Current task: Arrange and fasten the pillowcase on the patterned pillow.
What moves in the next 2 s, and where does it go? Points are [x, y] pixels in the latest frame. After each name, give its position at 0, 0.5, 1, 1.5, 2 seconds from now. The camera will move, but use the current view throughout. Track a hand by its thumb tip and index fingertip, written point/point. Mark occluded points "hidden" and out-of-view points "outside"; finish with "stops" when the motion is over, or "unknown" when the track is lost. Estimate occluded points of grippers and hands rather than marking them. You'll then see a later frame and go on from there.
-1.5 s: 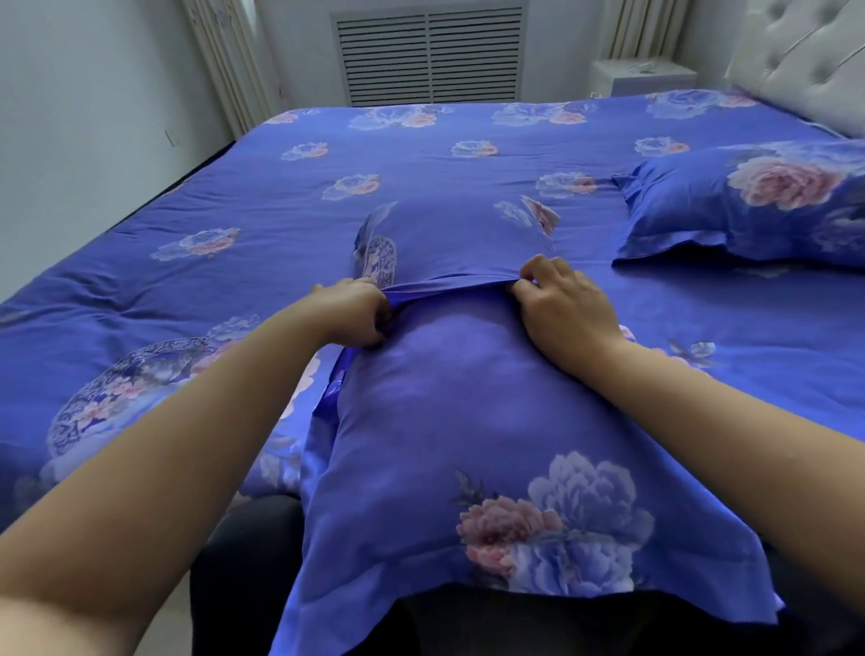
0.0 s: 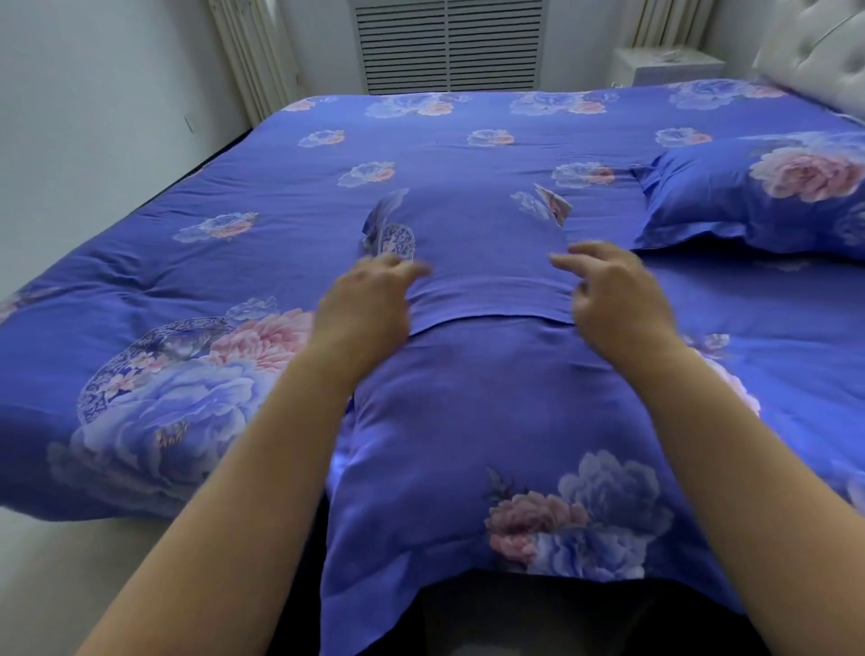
blue floral pillow in its pillowcase: [489, 372] [489, 371] [422, 224] [497, 268] [497, 261]
left hand: [399, 289]/[431, 264] [402, 332]/[402, 370] [410, 93]/[401, 94] [511, 315]/[492, 269] [449, 285]/[429, 246]
right hand: [577, 282]/[549, 252] [578, 318]/[601, 316] [491, 212]/[460, 226] [502, 276]/[525, 249] [556, 309]/[586, 316]

